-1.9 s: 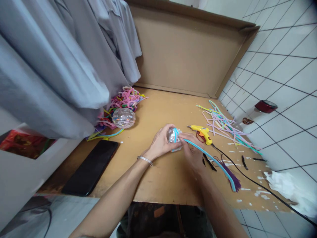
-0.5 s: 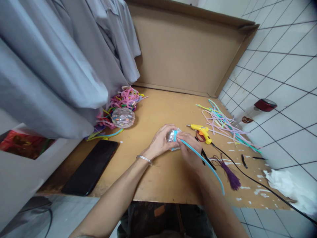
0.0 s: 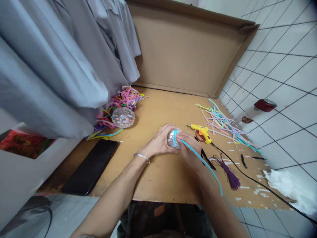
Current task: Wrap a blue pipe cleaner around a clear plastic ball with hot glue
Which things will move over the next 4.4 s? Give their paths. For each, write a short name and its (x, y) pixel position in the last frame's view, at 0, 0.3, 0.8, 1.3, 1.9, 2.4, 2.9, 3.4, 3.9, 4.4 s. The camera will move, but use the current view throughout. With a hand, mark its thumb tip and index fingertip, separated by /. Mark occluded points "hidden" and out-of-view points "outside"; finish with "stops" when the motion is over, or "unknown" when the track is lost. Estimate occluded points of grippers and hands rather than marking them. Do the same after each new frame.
clear faceted plastic ball: (174, 139) (173, 139) (174, 139) (174, 138) (174, 138) (179, 141) (178, 141) (177, 141) (179, 143) (179, 145)
long blue pipe cleaner: (197, 154) (194, 155) (195, 155) (194, 156) (192, 157) (183, 165) (180, 169) (180, 164) (181, 165) (178, 174)
left hand: (178, 153)/(178, 130) (177, 150)/(178, 130) (178, 149)/(179, 131) (178, 149)/(177, 129) (177, 149)/(178, 131) (180, 154)/(183, 136) (180, 153)/(182, 135) (181, 152)/(179, 132) (181, 156)/(182, 136) (182, 157)/(184, 138)
right hand: (180, 140)/(175, 139) (179, 141)/(174, 140) (180, 141)/(175, 139) (180, 140)/(175, 138) (180, 141)/(175, 137) (193, 127)/(187, 123) (190, 132)/(179, 131) (193, 131)/(181, 129) (198, 130)/(185, 130) (191, 133)/(180, 134)

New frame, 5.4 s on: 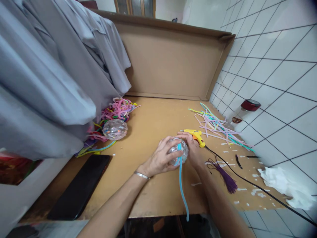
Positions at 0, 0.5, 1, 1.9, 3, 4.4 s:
left hand: (178, 164)/(183, 154) (179, 164)/(181, 148) (177, 164)/(178, 146) (177, 164)/(177, 144) stops
right hand: (190, 135)/(177, 139) (189, 135)/(178, 139) (185, 138)/(175, 142) stops

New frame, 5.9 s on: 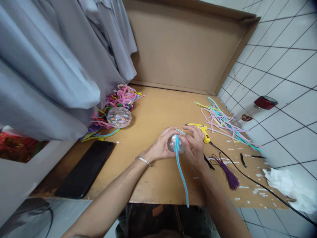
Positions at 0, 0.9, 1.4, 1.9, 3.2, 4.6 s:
clear faceted plastic ball: (176, 143) (179, 145) (170, 130) (163, 124) (178, 137) (179, 145)
long blue pipe cleaner: (179, 165) (181, 169) (142, 117) (137, 121) (151, 156) (178, 170)
left hand: (181, 155)/(181, 134) (181, 158)/(184, 140) (162, 128)/(166, 120) (152, 120)/(161, 115) (178, 153)/(172, 128) (181, 158)/(184, 140)
right hand: (183, 138)/(177, 138) (189, 133)/(180, 134) (199, 131)/(188, 122) (186, 137)/(177, 126) (198, 126)/(177, 130) (191, 131)/(179, 135)

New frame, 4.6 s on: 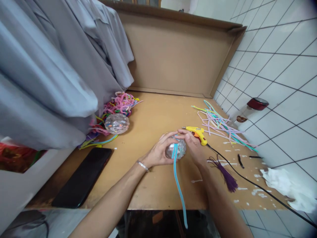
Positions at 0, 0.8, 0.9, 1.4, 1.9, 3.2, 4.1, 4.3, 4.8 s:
clear faceted plastic ball: (176, 148) (175, 147) (175, 148) (173, 144) (171, 142) (169, 140) stops
long blue pipe cleaner: (175, 174) (176, 173) (175, 173) (178, 167) (186, 154) (186, 155) (187, 157) (188, 158) (183, 161)
left hand: (178, 161)/(180, 143) (178, 160)/(178, 141) (178, 160)/(179, 141) (178, 155)/(176, 137) (173, 148)/(173, 134) (175, 147)/(172, 133) (173, 148)/(171, 133) stops
right hand: (186, 134)/(175, 138) (184, 136)/(174, 137) (183, 137)/(173, 138) (182, 139)/(175, 133) (173, 143)/(174, 138) (177, 143)/(173, 143) (173, 146)/(171, 146) (173, 147)/(171, 147) (174, 148)/(170, 149)

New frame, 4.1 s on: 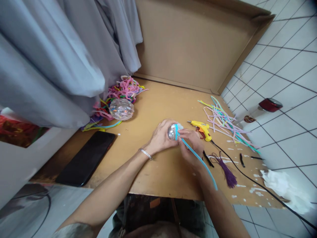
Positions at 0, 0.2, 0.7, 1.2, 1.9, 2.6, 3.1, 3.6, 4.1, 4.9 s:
clear faceted plastic ball: (175, 132) (174, 132) (174, 131) (175, 131) (175, 133) (176, 135) (180, 138) stops
long blue pipe cleaner: (193, 151) (193, 151) (188, 154) (178, 151) (186, 156) (183, 157) (181, 161) stops
left hand: (179, 140)/(178, 125) (178, 140)/(177, 125) (177, 140)/(177, 124) (178, 143)/(178, 125) (179, 144)/(180, 127) (179, 145)/(181, 128) (180, 149)/(184, 136) (179, 150)/(184, 138) (180, 150)/(184, 138) (179, 149)/(184, 132)
right hand: (180, 138)/(178, 138) (180, 139)/(178, 139) (180, 140)/(176, 141) (182, 141)/(174, 140) (186, 138)/(176, 133) (187, 139)/(177, 138) (192, 134)/(183, 131) (190, 133)/(182, 131) stops

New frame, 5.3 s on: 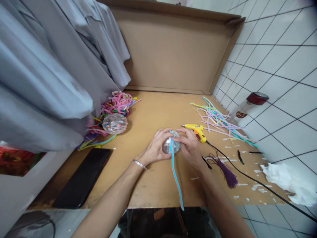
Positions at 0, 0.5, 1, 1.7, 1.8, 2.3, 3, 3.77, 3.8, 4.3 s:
clear faceted plastic ball: (171, 143) (173, 145) (176, 146) (176, 147) (175, 146) (175, 145) (167, 136) (156, 131) (156, 130) (154, 132)
long blue pipe cleaner: (173, 167) (174, 169) (177, 169) (177, 169) (176, 169) (175, 168) (133, 130) stops
left hand: (174, 155)/(175, 136) (176, 158)/(178, 142) (176, 160)/(181, 146) (179, 160)/(182, 146) (178, 160)/(181, 144) (179, 159)/(180, 141) (158, 137)/(162, 124) (140, 127)/(160, 123) (140, 127)/(161, 123) (137, 129)/(160, 124)
right hand: (181, 140)/(171, 141) (182, 137)/(173, 136) (186, 134)/(179, 133) (183, 136)/(176, 134) (182, 136)/(176, 133) (183, 137)/(174, 139) (192, 131)/(180, 127) (163, 156)/(162, 136) (165, 155)/(164, 135) (175, 146)/(170, 129)

